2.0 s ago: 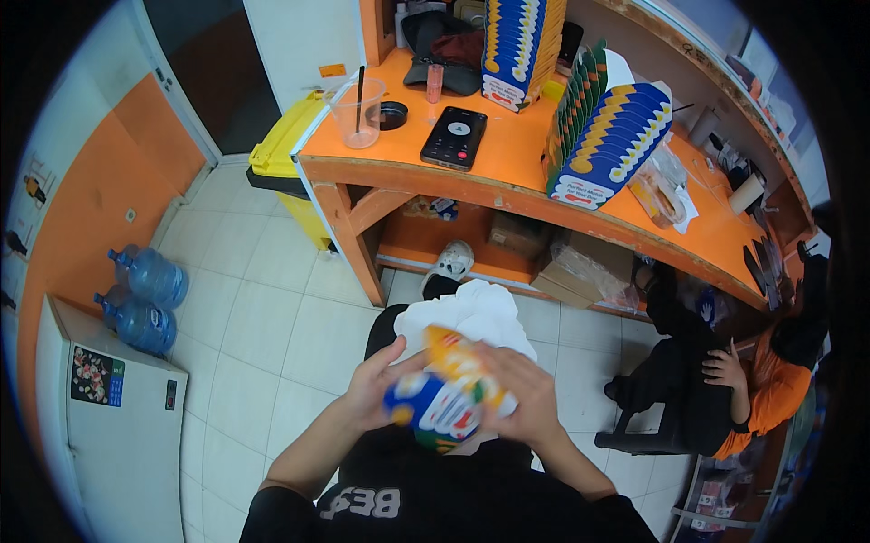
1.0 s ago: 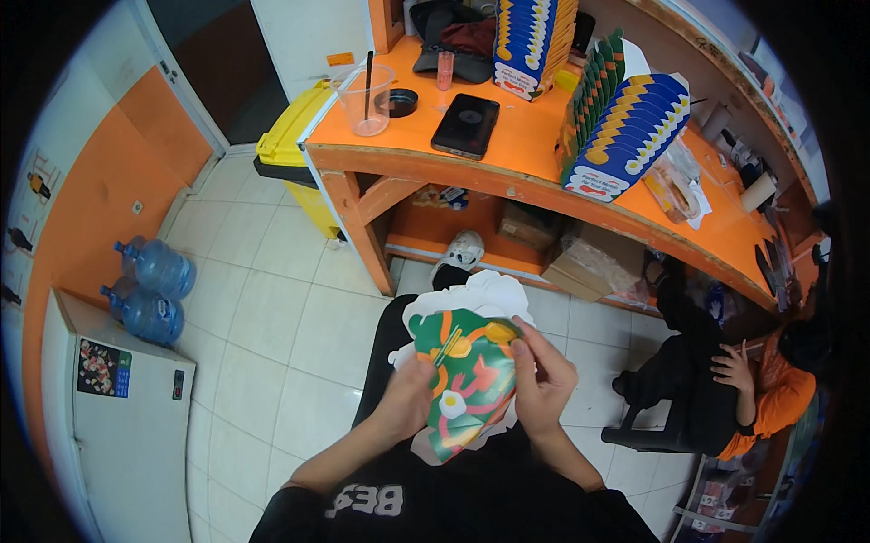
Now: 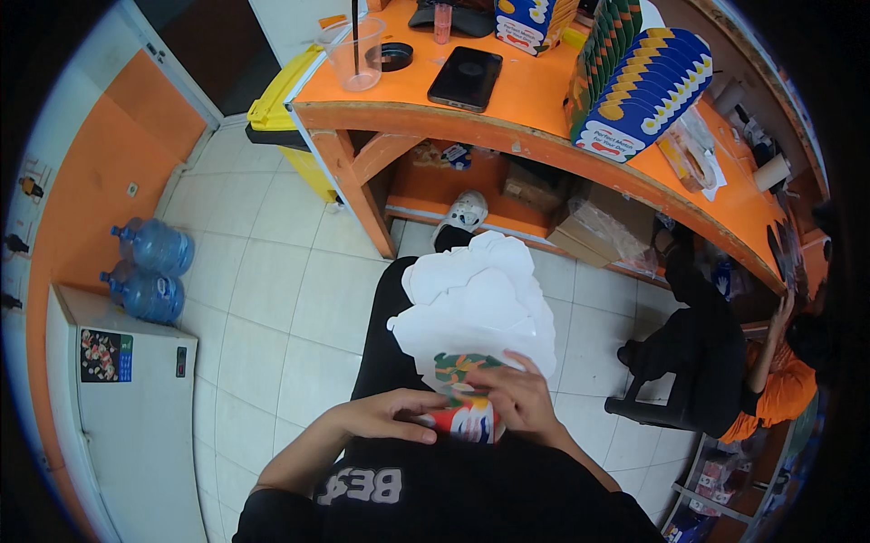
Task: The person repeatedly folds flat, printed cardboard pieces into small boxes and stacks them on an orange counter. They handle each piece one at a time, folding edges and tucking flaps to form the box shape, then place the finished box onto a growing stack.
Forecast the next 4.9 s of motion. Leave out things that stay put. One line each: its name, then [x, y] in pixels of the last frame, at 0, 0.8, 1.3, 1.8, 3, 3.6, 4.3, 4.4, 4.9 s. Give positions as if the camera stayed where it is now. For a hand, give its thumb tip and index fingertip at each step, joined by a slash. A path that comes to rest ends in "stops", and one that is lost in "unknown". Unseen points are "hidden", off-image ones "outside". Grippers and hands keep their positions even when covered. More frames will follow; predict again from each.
printed cardboard food box: [466, 396] [464, 364] [460, 300] [474, 307] [656, 16] [654, 30] [664, 22] stops
left hand: [440, 438]/[463, 412] [419, 402]/[440, 363] [484, 319]/[497, 297] [502, 350]/[513, 328] outside [634, 4]/outside [470, 81]/[479, 53] [467, 192]/[489, 159] [469, 380]/[461, 314]
right hand: [480, 400]/[470, 371] [482, 384]/[478, 377] [515, 323]/[517, 326] [524, 281]/[538, 273] outside/[650, 11] [684, 39]/[700, 40] [564, 283]/[566, 274] [524, 330]/[551, 301] [507, 363]/[547, 328]

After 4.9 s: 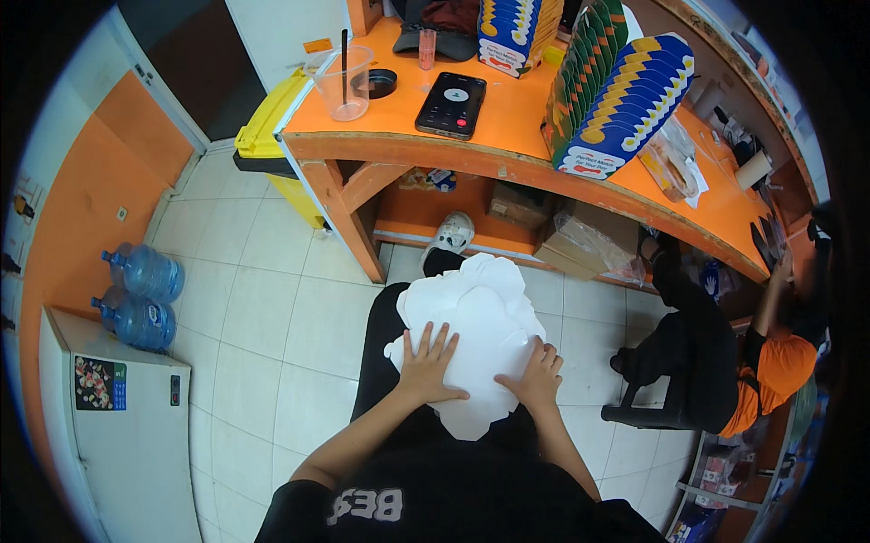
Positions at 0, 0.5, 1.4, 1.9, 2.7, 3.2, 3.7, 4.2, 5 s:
printed cardboard food box: [470, 362] [485, 335] [482, 324] [465, 285] [476, 380] [468, 436] [521, 318] [473, 399] [455, 408]
left hand: [465, 399]/[454, 336] [488, 400]/[474, 329] [435, 350]/[446, 333] [454, 308]/[473, 292] [475, 408]/[489, 375] [463, 430]/[471, 408] [469, 360]/[484, 338] [469, 361]/[423, 313] [457, 404]/[460, 385]
right hand: [502, 381]/[539, 344] [525, 352]/[525, 350] [501, 365]/[492, 357] [488, 337]/[507, 345] [511, 360]/[495, 323] [511, 421]/[499, 411] [556, 315]/[556, 289] [495, 363]/[489, 347] [488, 408]/[474, 388]

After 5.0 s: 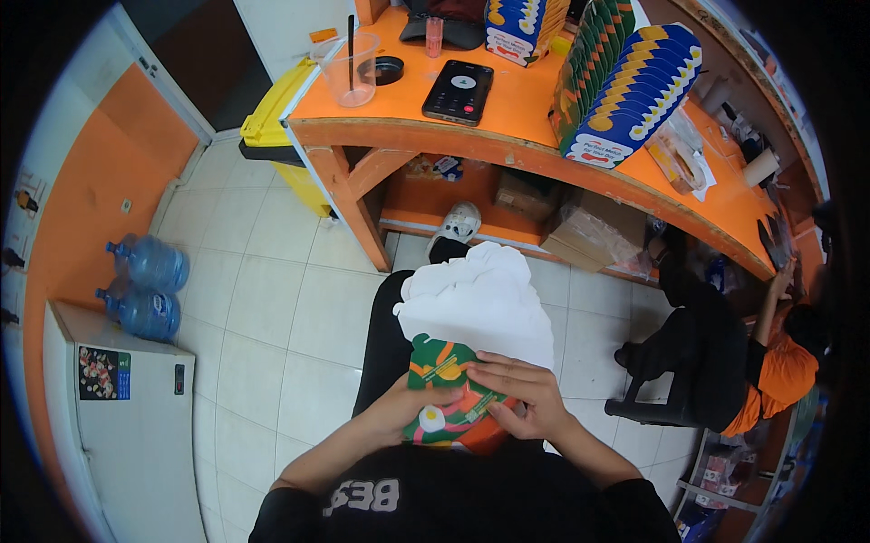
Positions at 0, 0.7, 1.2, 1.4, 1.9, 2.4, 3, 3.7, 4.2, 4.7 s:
printed cardboard food box: [459, 396] [452, 385] [461, 308] [470, 304] [523, 347] outside [657, 9] [655, 20] stops
printed cardboard food box: hidden hidden hidden hidden hidden [486, 338] [486, 338] [486, 338] [477, 333] [479, 314]
left hand: [461, 392]/[465, 373] [429, 377]/[461, 354] [464, 311]/[482, 297] [470, 316]/[484, 296] [485, 419]/[511, 393] [618, 10]/outside outside outside [450, 368]/[434, 309] [473, 380]/[456, 307]
right hand: [492, 396]/[479, 376] [471, 422]/[467, 414] [499, 334]/[513, 342] [505, 312]/[521, 325] [577, 315]/[513, 292] unknown

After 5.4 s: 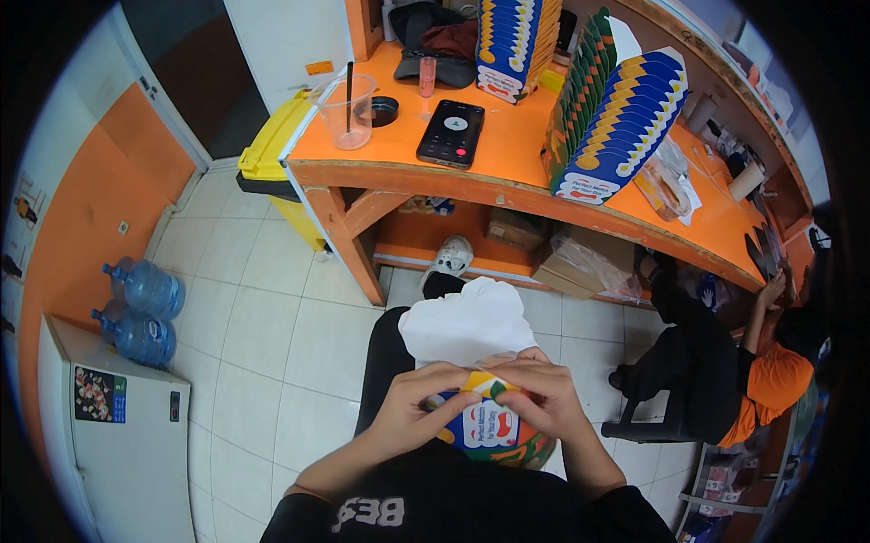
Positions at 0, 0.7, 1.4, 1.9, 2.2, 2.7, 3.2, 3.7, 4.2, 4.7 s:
printed cardboard food box: [489, 418] [462, 323] [473, 337] [479, 326] [476, 382] [460, 462] [477, 371] [466, 404] [446, 403] [452, 441]
left hand: [472, 407]/[472, 377] [482, 370]/[490, 343] [495, 410]/[508, 376] [486, 393]/[490, 354] [468, 410]/[478, 377] [454, 457]/[465, 440] [432, 350]/[459, 342] [470, 400]/[451, 358] [456, 406]/[459, 384] [439, 412]/[458, 403]
right hand: [494, 402]/[486, 374] [502, 364]/[513, 364] [501, 370]/[533, 377] [522, 312]/[522, 284] [506, 364]/[502, 317] [507, 458]/[494, 451] [495, 380]/[525, 317] [490, 393]/[482, 372] [497, 392]/[483, 378] [479, 419]/[468, 397]

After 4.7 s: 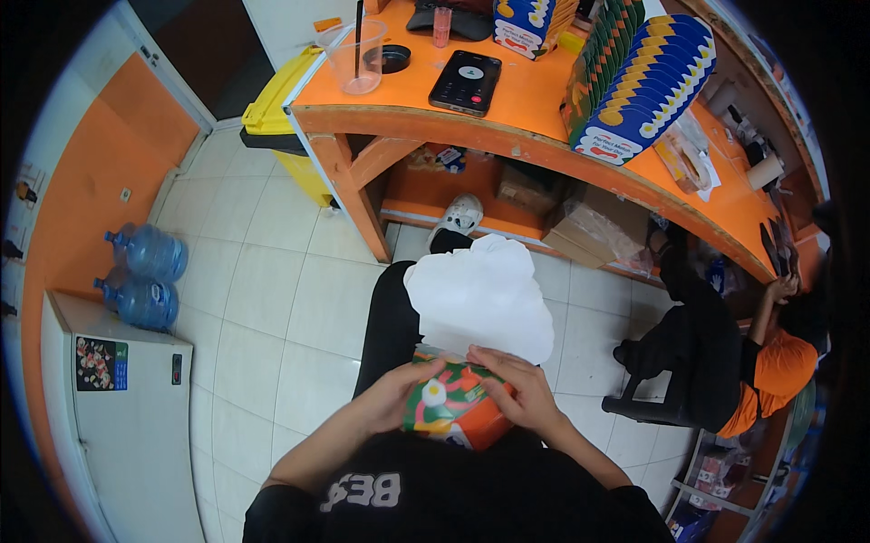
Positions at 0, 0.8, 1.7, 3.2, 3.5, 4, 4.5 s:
printed cardboard food box: [455, 403] [441, 358] [526, 322] [668, 24] [681, 25] hidden hidden
shorter stack of nested printed boxes: [636, 81] [636, 81] [636, 81] [636, 81] [636, 81] [741, 106] hidden
taller stack of nested printed boxes: [531, 22] [531, 22] [531, 22] [531, 22] [531, 22] outside outside
left hand: [443, 371]/[464, 363] [433, 364]/[464, 349] [512, 399]/[526, 377] outside [637, 31]/outside outside [654, 46]/outside
right hand: [485, 381]/[474, 357] [472, 397]/[479, 388] [590, 265]/[548, 242] [689, 41]/[696, 42] [745, 97]/[710, 51] [727, 142]/[726, 120] unknown

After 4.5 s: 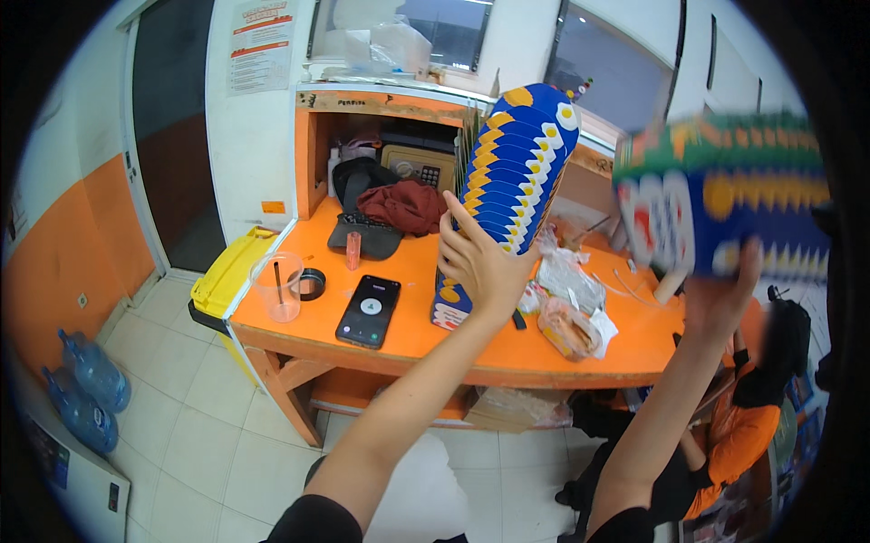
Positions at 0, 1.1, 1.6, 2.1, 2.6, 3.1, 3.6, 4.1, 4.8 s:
shorter stack of nested printed boxes: [727, 201] [547, 12] [561, 21] [550, 44] [553, 62] [568, 63] [526, 64] [520, 116] hidden
taller stack of nested printed boxes: [506, 197] [512, 216] [516, 219] [512, 229] [516, 234] [516, 237] [482, 197] [474, 209] [474, 209]
pile of flat white cardboard blanks: [421, 491] [421, 491] [421, 491] [421, 491] [421, 491] [421, 491] [389, 483] [395, 495] [393, 505]
left hand: [530, 243]/[445, 198] [466, 80]/[465, 78] [469, 81]/[474, 81] [516, 13]/[537, 36] [523, 52]/[515, 67] [457, 281]/[436, 244] [355, 495]/[364, 485] [348, 514]/[328, 496] [355, 524]/[344, 510]
right hand: [749, 247]/[742, 220] [563, 21]/[559, 37] [576, 54]/[578, 59] [569, 88]/[575, 89] [592, 65]/[569, 75] [496, 304]/[545, 250] [477, 263]/[488, 233] [509, 375]/[513, 361] [403, 371]/[404, 347]

